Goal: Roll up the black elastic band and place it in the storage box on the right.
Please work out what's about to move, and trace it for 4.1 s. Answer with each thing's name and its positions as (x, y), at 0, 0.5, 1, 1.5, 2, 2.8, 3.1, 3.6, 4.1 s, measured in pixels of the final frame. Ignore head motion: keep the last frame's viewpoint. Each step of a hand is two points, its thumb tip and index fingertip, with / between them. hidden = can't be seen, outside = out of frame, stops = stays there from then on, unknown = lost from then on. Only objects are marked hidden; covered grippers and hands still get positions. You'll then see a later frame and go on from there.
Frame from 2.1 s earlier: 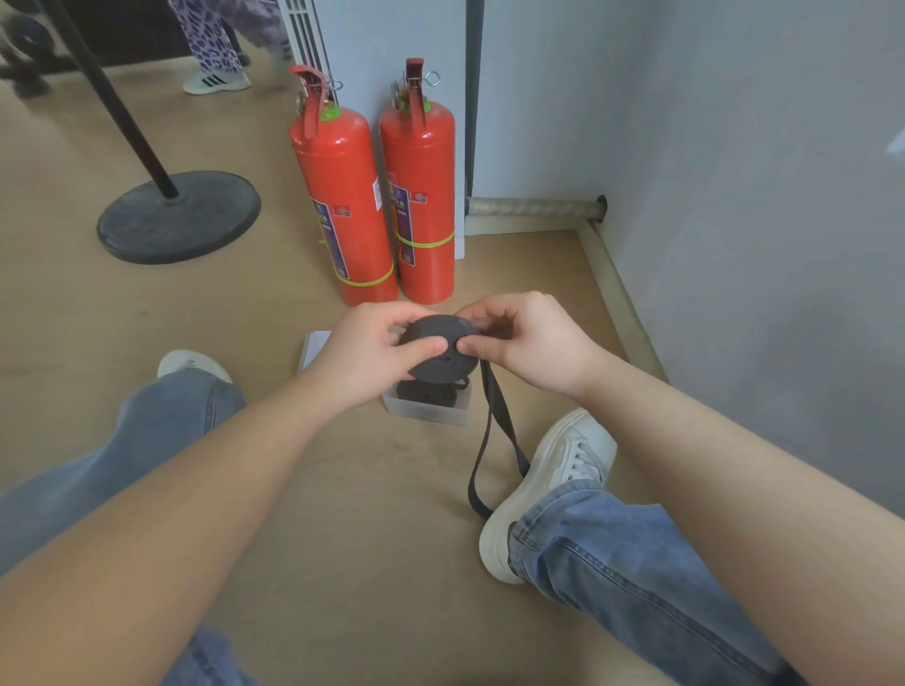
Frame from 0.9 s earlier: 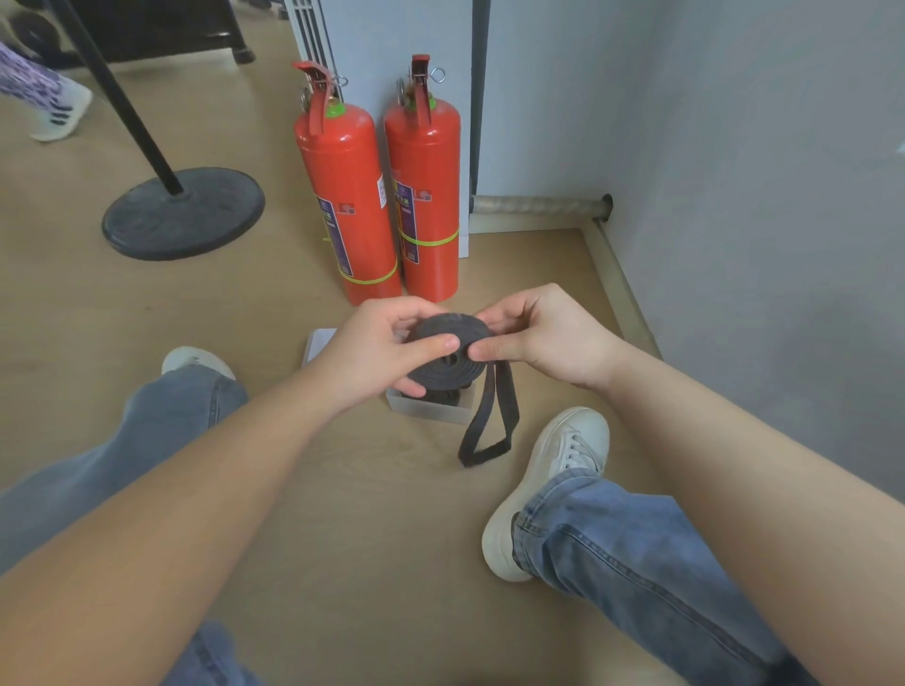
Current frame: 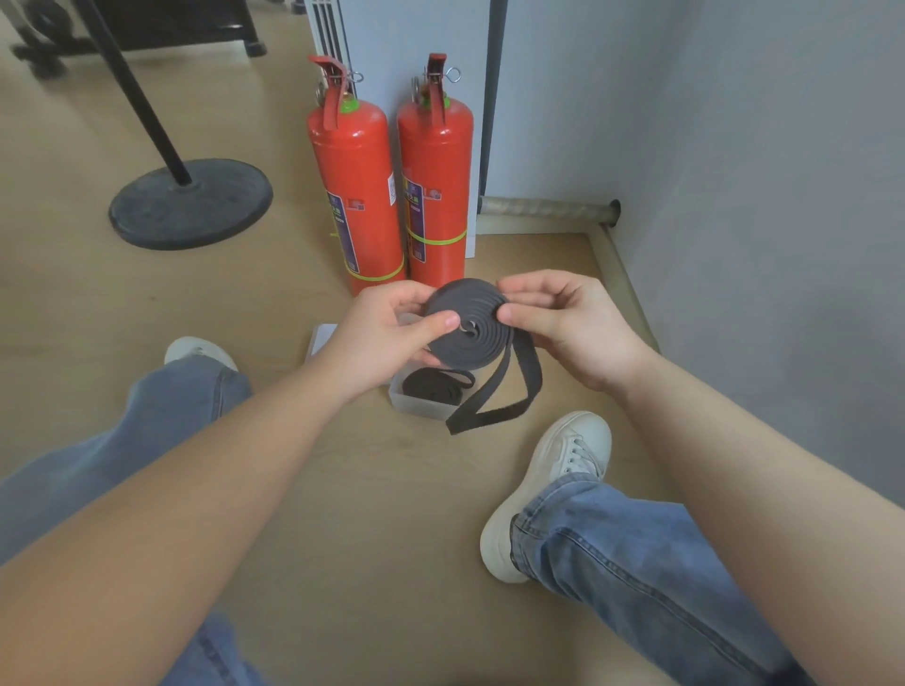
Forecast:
black elastic band: (468, 325) (462, 344) (466, 350) (465, 339) (458, 336) (460, 355) (456, 344) (452, 329) (452, 343)
left hand: (454, 316)/(454, 302) (463, 330)/(466, 314) (457, 346)/(461, 316) (449, 328)/(451, 309) (443, 321)/(450, 303) (453, 326)/(458, 314) (448, 318)/(453, 298) (437, 302)/(444, 287) (440, 303)/(443, 309)
right hand: (501, 315)/(503, 290) (482, 330)/(490, 306) (483, 343)/(493, 313) (489, 330)/(488, 303) (485, 326)/(490, 299) (481, 332)/(479, 312) (490, 338)/(471, 297) (492, 312)/(499, 302) (485, 324)/(488, 315)

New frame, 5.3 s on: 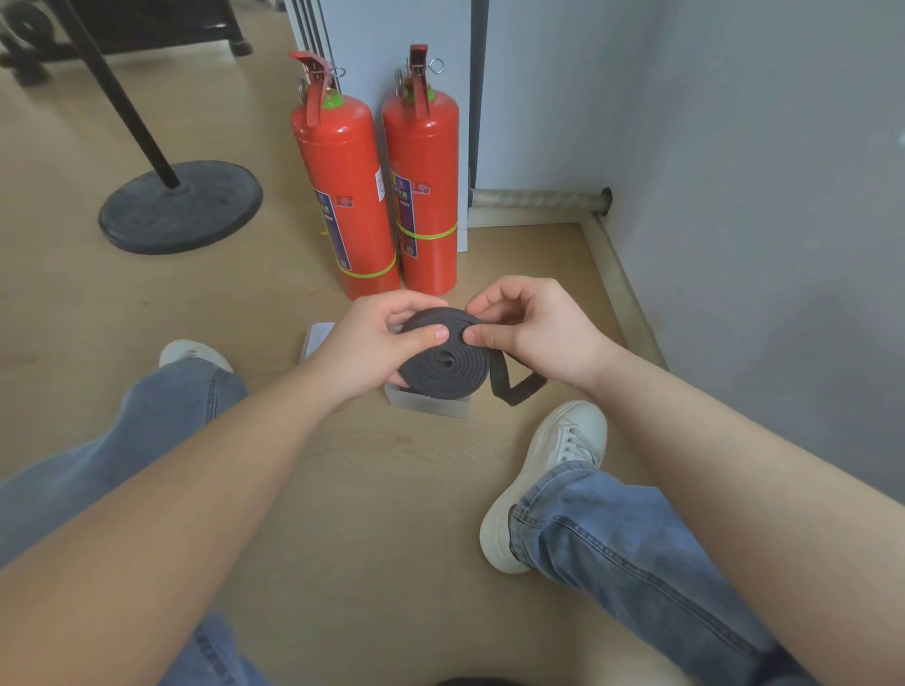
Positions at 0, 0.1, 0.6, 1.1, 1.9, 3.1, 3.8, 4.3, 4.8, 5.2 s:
black elastic band: (444, 355) (440, 351) (412, 333) (409, 342) (442, 352) (443, 360) (456, 360) (454, 337) (460, 366) (456, 350)
left hand: (445, 329)/(454, 304) (439, 321)/(447, 297) (399, 303)/(400, 283) (397, 313)/(395, 295) (439, 339)/(440, 299) (443, 343)/(444, 306) (442, 318)/(445, 298) (420, 300)/(415, 281) (444, 316)/(454, 312) (432, 313)/(445, 313)
right hand: (469, 333)/(473, 314) (473, 330)/(473, 309) (527, 372)/(505, 356) (547, 332)/(544, 323) (473, 330)/(465, 298) (468, 350)/(468, 324) (473, 330)/(473, 316) (488, 310)/(494, 303) (477, 328)/(469, 310) (481, 297)/(471, 300)

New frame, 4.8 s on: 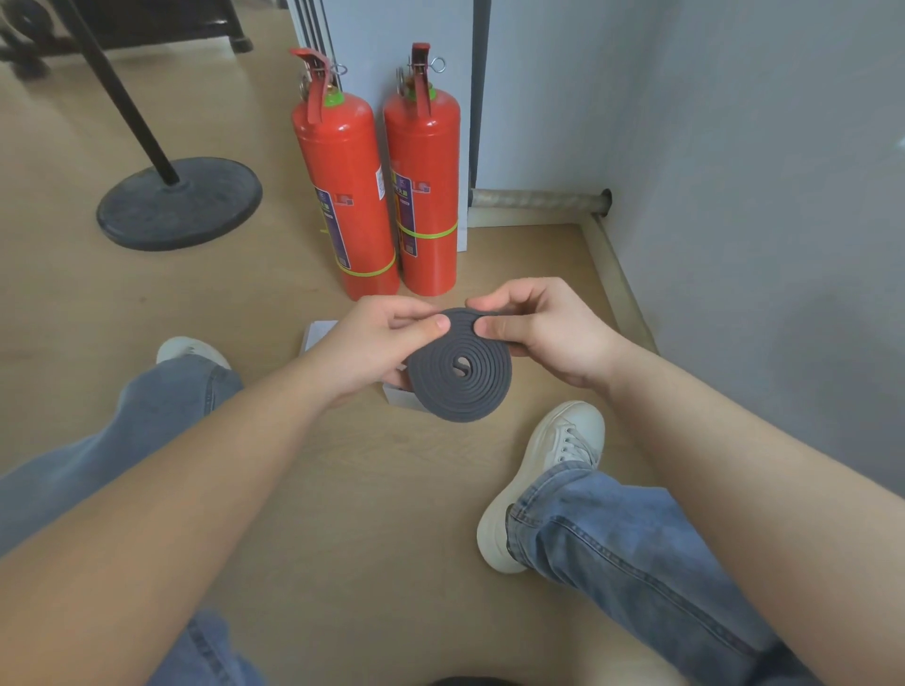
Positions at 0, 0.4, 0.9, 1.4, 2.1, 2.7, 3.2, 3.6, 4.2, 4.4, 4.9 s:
black elastic band: (460, 365) (455, 349) (441, 342) (447, 338) (434, 355) (425, 373) (428, 388) stops
left hand: (444, 315)/(453, 312) (431, 312)/(445, 312) (413, 310)/(420, 307) (426, 341)/(421, 315) (432, 379)/(426, 344) (417, 385)/(421, 364) (417, 403)/(410, 382) (426, 411)/(411, 379) (424, 410)/(413, 377) (421, 407)/(415, 375) (422, 408)/(414, 387)
right hand: (476, 328)/(468, 310) (481, 296)/(471, 300) (470, 348)/(467, 304) (473, 340)/(474, 308) (456, 360)/(454, 347) (437, 394)/(437, 372) (436, 400)/(433, 381) (441, 408)/(439, 381) (440, 407)/(444, 378) (439, 411)/(439, 386) (438, 411)/(441, 391)

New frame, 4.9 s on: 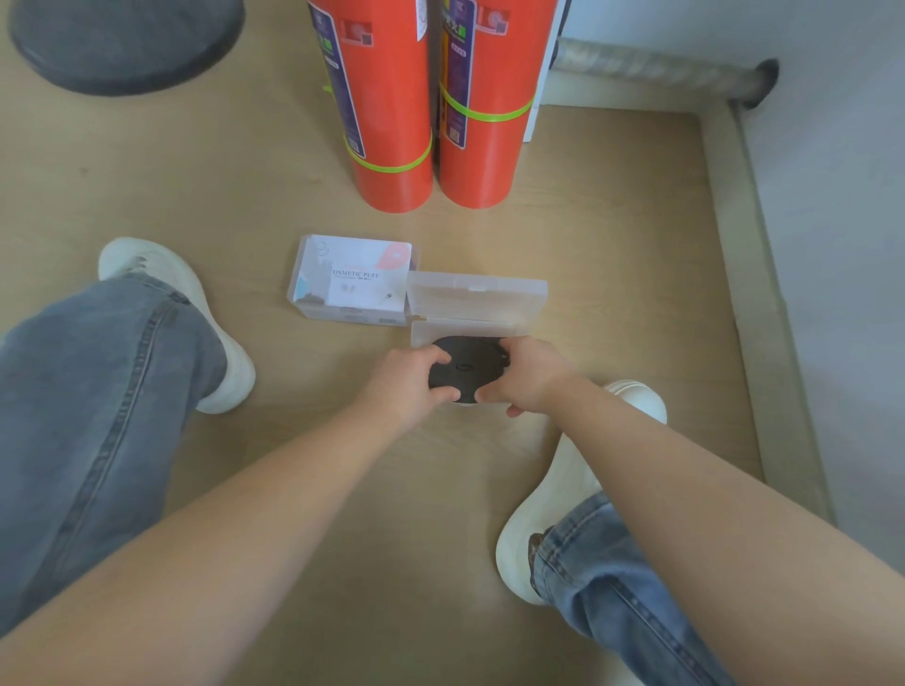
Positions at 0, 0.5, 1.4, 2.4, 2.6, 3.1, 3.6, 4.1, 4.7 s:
black elastic band: (468, 368) (467, 367) (460, 387) hidden hidden hidden hidden hidden hidden
translucent plastic storage box with hinged lid: (472, 341) (472, 341) (469, 362) (464, 356) stops
left hand: (455, 388)/(445, 352) (451, 383)/(446, 362) (409, 347)/(404, 341) (434, 386)/(427, 363) (438, 388)/(431, 365) (445, 387)/(427, 368) (442, 386)/(429, 371) (440, 387)/(432, 383) (437, 392)/(432, 390)
right hand: (477, 395)/(482, 361) (487, 371)/(501, 345) (528, 362)/(531, 358) (513, 389)/(509, 359) (508, 386)/(506, 365) (500, 385)/(500, 367) (502, 390)/(495, 359) (499, 392)/(493, 386) (498, 397)/(492, 382)

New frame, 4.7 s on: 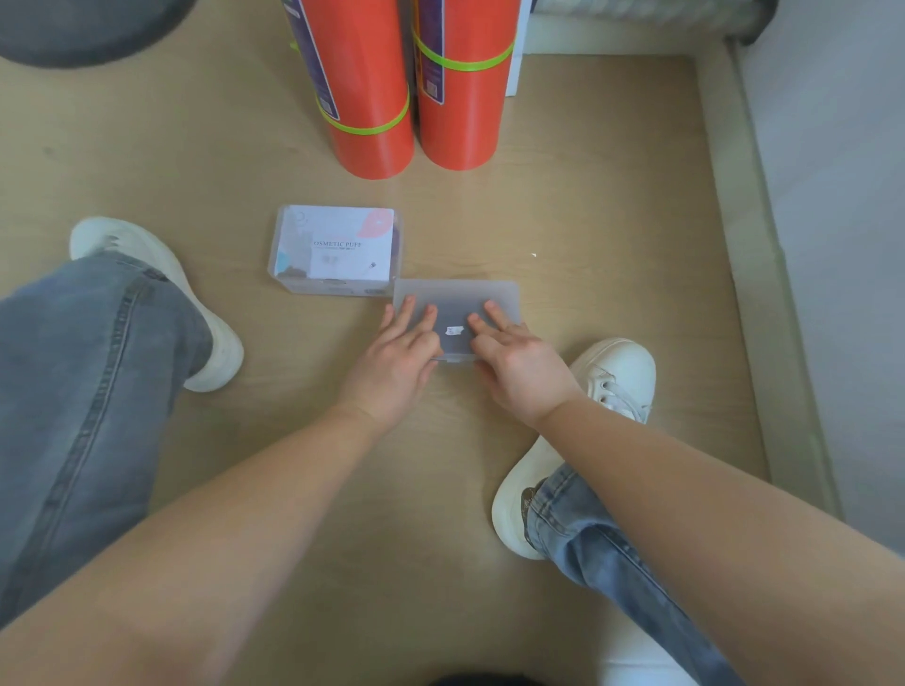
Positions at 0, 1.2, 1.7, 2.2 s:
left hand: (428, 361)/(422, 360) (436, 360)/(427, 353) (435, 357)/(430, 347) (417, 346)/(419, 332)
right hand: (490, 363)/(482, 349) (488, 355)/(485, 343) (490, 343)/(485, 345) (492, 349)/(488, 335)

